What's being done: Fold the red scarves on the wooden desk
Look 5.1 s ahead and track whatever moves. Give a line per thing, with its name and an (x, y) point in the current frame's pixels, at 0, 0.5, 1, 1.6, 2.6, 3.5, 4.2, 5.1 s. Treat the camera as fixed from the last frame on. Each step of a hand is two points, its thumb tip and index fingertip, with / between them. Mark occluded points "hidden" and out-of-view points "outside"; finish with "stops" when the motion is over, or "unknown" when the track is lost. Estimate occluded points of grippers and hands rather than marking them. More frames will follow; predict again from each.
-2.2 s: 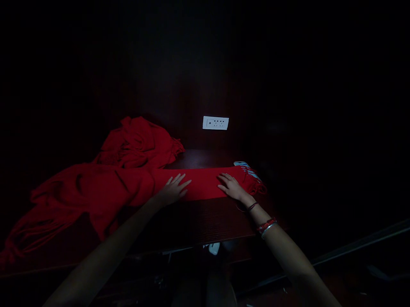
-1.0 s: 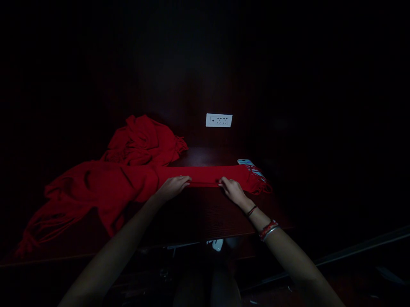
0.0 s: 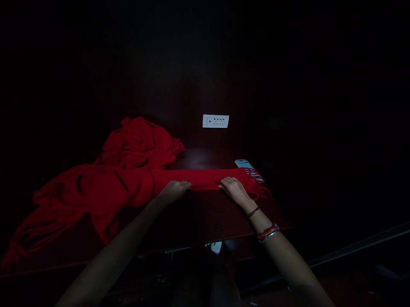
red fringed scarf: (152, 182) (151, 182) (137, 175) (132, 181) (137, 179) (153, 185) (151, 153) (151, 137)
left hand: (189, 188)/(191, 187) (191, 189)/(192, 189) (180, 170)/(176, 171) (188, 173)/(187, 178) (171, 172)/(174, 170) (159, 173)/(159, 175) (146, 144)/(143, 149) (149, 130)/(146, 130)
right hand: (220, 186)/(220, 185) (224, 185)/(222, 184) (250, 160)/(247, 161) (213, 189)/(209, 171) (255, 134)/(253, 136) (255, 147)/(252, 151) (247, 134)/(247, 138) (254, 131)/(250, 130)

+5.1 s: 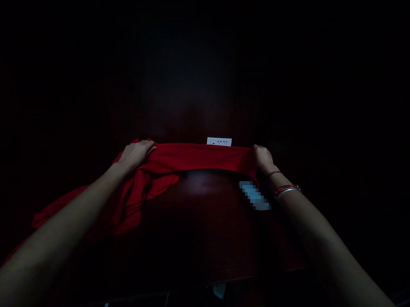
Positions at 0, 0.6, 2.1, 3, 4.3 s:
red fringed scarf: (157, 159) (145, 200) (149, 204) (153, 210) (151, 212)
left hand: (156, 152)/(153, 152) (173, 217)/(170, 223) (169, 212)/(173, 205) (188, 216)/(189, 203) (189, 218)/(190, 205)
right hand: (256, 154)/(253, 152) (263, 202)/(260, 204) (217, 210)/(218, 200) (248, 227)/(251, 215) (222, 223)/(221, 209)

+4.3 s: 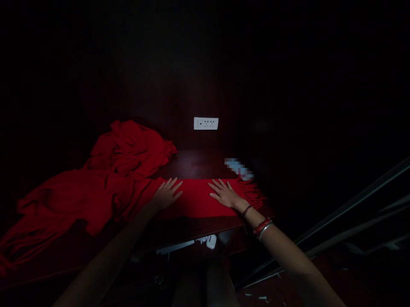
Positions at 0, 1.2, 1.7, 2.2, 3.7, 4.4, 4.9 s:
red fringed scarf: (144, 191) (143, 188) (143, 188) (143, 188) (148, 185) stops
smartphone with lit screen: (239, 169) (222, 163) (193, 157) (197, 156) stops
left hand: (181, 193)/(182, 183) (189, 171)/(184, 164) (186, 169)/(181, 163) (185, 168)/(181, 164) (194, 193)/(195, 186) (187, 187)/(188, 186) (189, 188)/(188, 186)
right hand: (212, 194)/(210, 183) (216, 164)/(220, 153) (188, 155)/(197, 147) (197, 170)/(204, 161) (208, 179)/(204, 172) (204, 191)/(202, 186) (206, 183)/(203, 182)

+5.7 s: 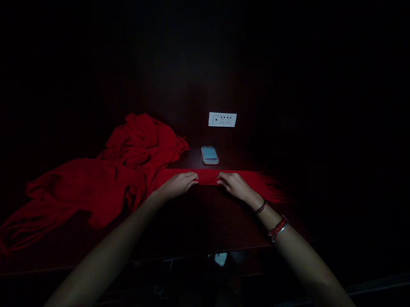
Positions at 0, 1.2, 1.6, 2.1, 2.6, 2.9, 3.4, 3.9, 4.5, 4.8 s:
left hand: (197, 182)/(195, 183) (199, 186)/(204, 180) (198, 190)/(199, 188) (197, 185)/(202, 179) (193, 192)/(201, 183) (194, 178)/(201, 171) (191, 177)/(197, 177) (201, 184)/(202, 183) (197, 179)/(196, 180) (197, 180)/(196, 181)
right hand: (218, 182)/(219, 183) (219, 179)/(216, 179) (229, 182)/(223, 181) (229, 179)/(228, 182) (236, 183)/(232, 182) (236, 174)/(234, 172) (219, 185)/(217, 181) (220, 184)/(218, 183) (233, 178)/(233, 181) (232, 177)/(232, 179)

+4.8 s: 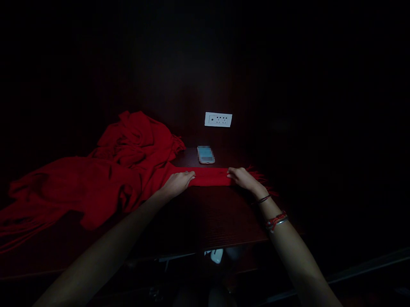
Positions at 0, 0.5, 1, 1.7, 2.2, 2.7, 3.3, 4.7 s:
left hand: (194, 179)/(193, 179) (199, 184)/(202, 179) (197, 180)/(199, 181) (194, 178)/(193, 179) (196, 180)/(194, 182) (198, 182)/(196, 184) (197, 183)/(196, 183) (195, 181)/(195, 180)
right hand: (228, 175)/(228, 178) (224, 177)/(223, 175) (229, 177)/(228, 180) (240, 178)/(240, 180) (225, 183)/(221, 172) (216, 183)/(213, 179) (237, 170)/(235, 170) (206, 175)/(205, 177)

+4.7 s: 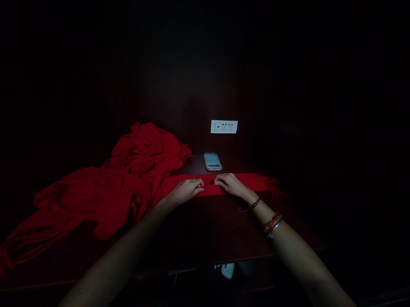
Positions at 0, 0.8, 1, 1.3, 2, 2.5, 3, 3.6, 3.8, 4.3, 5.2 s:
left hand: (203, 189)/(203, 188) (202, 187)/(203, 186) (200, 185)/(202, 184) (198, 182)/(200, 182) (199, 182)/(199, 183) (193, 184)/(197, 182) (195, 182)/(197, 182) (199, 183)/(198, 182) (200, 185)/(199, 186) (201, 185)/(200, 185) (203, 190)/(200, 186)
right hand: (214, 183)/(213, 184) (209, 192)/(207, 183) (211, 185)/(214, 186) (216, 182)/(217, 183) (211, 187)/(211, 183) (221, 180)/(218, 178) (219, 178)/(219, 180) (216, 180)/(216, 180) (208, 191)/(204, 182) (216, 180)/(217, 182) (222, 175)/(220, 176)

